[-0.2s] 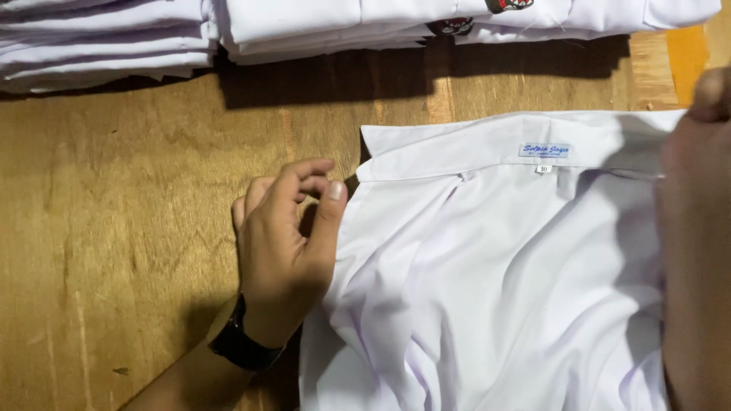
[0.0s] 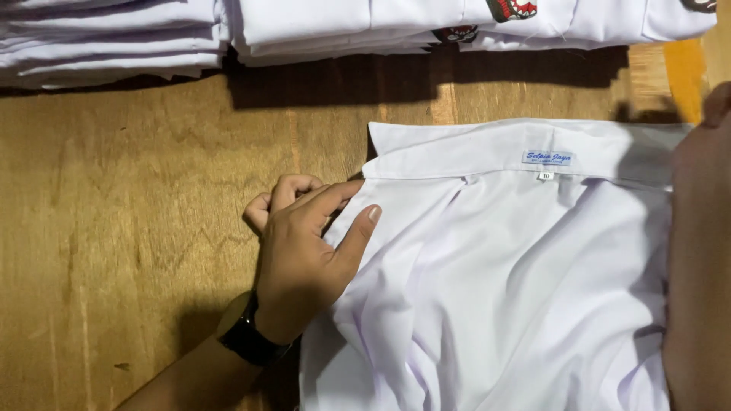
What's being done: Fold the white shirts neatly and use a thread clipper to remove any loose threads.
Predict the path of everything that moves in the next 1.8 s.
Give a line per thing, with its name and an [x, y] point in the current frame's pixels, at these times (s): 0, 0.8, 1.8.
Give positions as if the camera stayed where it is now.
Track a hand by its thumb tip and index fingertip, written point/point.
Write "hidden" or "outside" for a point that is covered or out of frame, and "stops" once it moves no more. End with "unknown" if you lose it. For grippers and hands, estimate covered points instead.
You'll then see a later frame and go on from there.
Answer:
pink and black thread clipper: hidden [452, 222] [461, 198]
left hand: [373, 213]/[366, 192] [388, 236]/[391, 226] [397, 229]/[393, 212]
right hand: [705, 112]/[717, 122] [429, 212]/[409, 209] [415, 204]/[416, 192]

